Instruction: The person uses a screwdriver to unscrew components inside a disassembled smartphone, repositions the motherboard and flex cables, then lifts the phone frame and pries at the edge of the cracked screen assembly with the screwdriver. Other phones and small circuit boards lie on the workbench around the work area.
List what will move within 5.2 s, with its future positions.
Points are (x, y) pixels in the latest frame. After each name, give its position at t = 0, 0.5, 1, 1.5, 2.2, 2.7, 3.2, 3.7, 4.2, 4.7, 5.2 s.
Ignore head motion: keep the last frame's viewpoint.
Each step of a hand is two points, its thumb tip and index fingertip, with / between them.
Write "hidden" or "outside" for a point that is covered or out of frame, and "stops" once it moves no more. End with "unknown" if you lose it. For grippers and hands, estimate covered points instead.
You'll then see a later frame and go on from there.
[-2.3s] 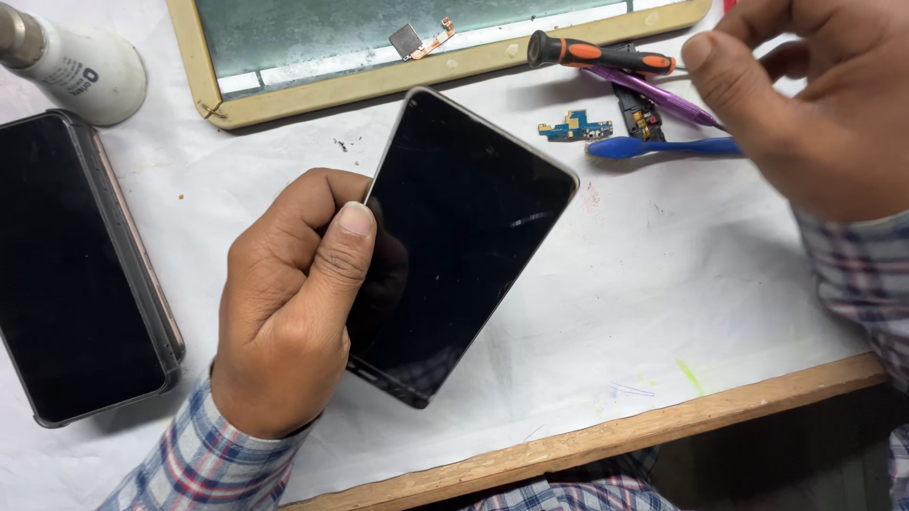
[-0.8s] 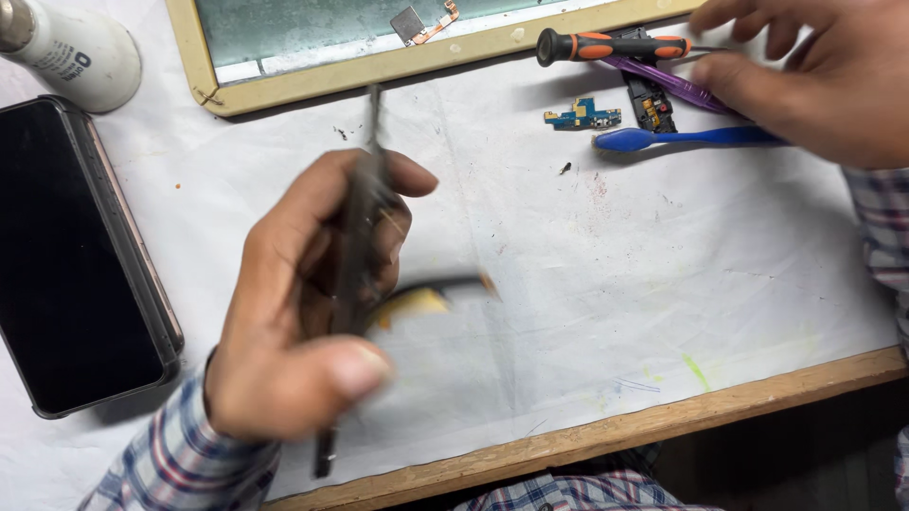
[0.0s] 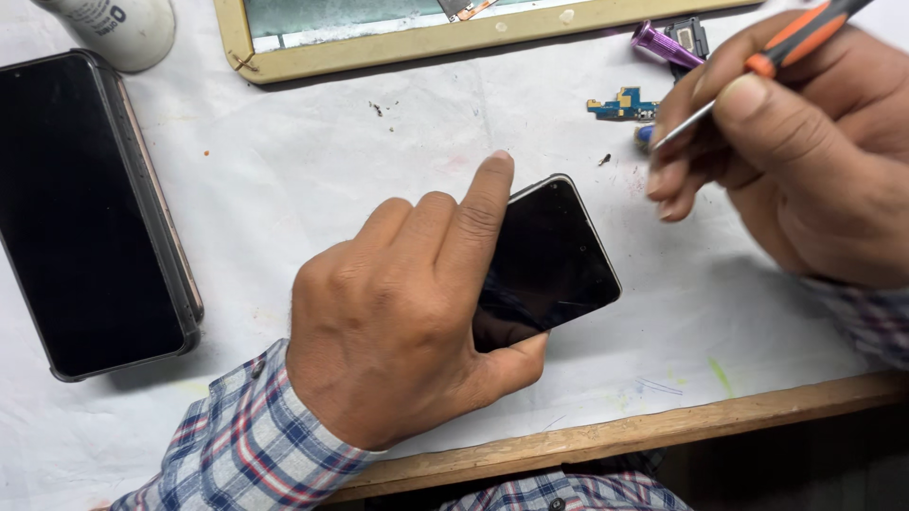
smartphone with cracked screen: (504, 277) (515, 281) (514, 278) (515, 283) (518, 287) (520, 288) (521, 296) (507, 277) (488, 258) (452, 171) (453, 178)
orange and black screwdriver: (795, 40) (731, 93) (717, 107) (676, 91) (702, 89) (710, 96) (694, 99) (715, 84) (741, 169) (724, 220) (714, 239)
left hand: (534, 334)/(488, 162) (532, 341)/(504, 187) (527, 333)/(502, 195) (524, 341)/(505, 199) (523, 344)/(509, 202) (533, 350)/(507, 206) (546, 352)/(510, 220) (577, 340)/(513, 227) (467, 203)/(482, 191) (392, 149)/(413, 134) (389, 148)/(408, 127)
right hand: (744, 93)/(698, 118) (630, 172)/(614, 175) (615, 177)/(601, 181) (606, 175)/(584, 176) (627, 171)/(602, 173) (627, 177)/(605, 177) (613, 185)/(591, 185) (647, 151)/(617, 163) (639, 178)/(607, 165) (626, 220)/(585, 211) (610, 250)/(587, 240)

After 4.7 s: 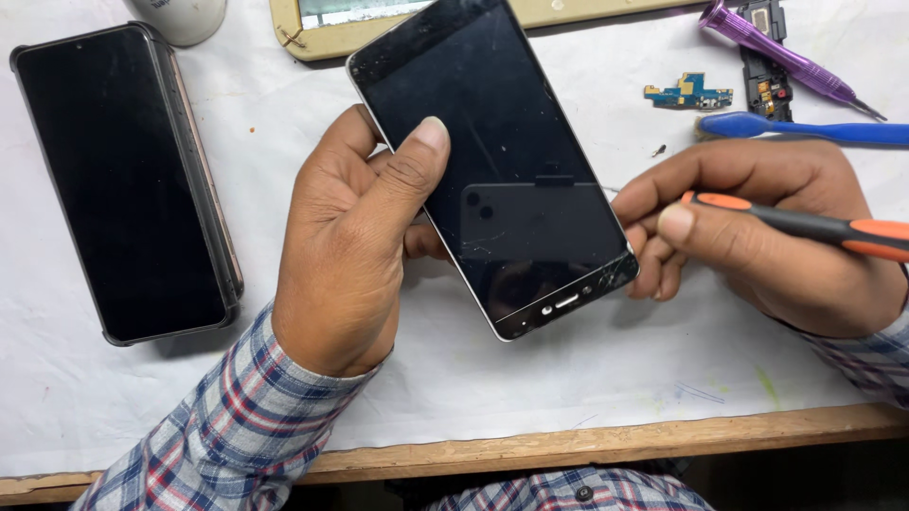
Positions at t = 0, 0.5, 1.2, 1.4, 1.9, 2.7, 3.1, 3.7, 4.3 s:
smartphone with cracked screen: (491, 159) (492, 166) (499, 169) (501, 170) (502, 174) (502, 157) (498, 159) (531, 197) (534, 272)
orange and black screwdriver: (788, 223) (774, 242) (777, 238) (780, 237) (780, 234) (783, 236) (778, 239) (777, 218) (813, 131)
left hand: (431, 133)/(452, 118) (428, 132)/(448, 110) (427, 131)/(446, 119) (428, 130)/(449, 123) (431, 127)/(452, 126) (434, 128)/(452, 101) (437, 131)/(449, 96) (481, 155)/(495, 170) (595, 359)/(534, 219)
right hand: (676, 218)/(629, 206) (654, 250)/(629, 237) (665, 242)/(631, 236) (668, 238)/(633, 237) (672, 232)/(638, 232) (672, 235)/(646, 235) (658, 248)/(635, 236) (682, 211)/(658, 165) (732, 143)/(683, 151)

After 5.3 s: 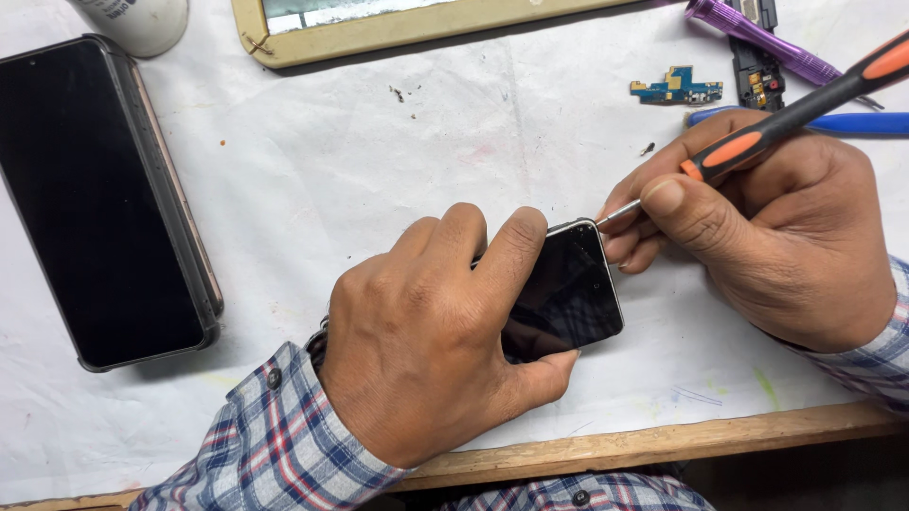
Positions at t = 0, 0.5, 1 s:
orange and black screwdriver: (778, 125) (765, 131) (752, 130)
right hand: (659, 188)/(628, 208) (641, 196)/(621, 212) (639, 199)/(617, 213)

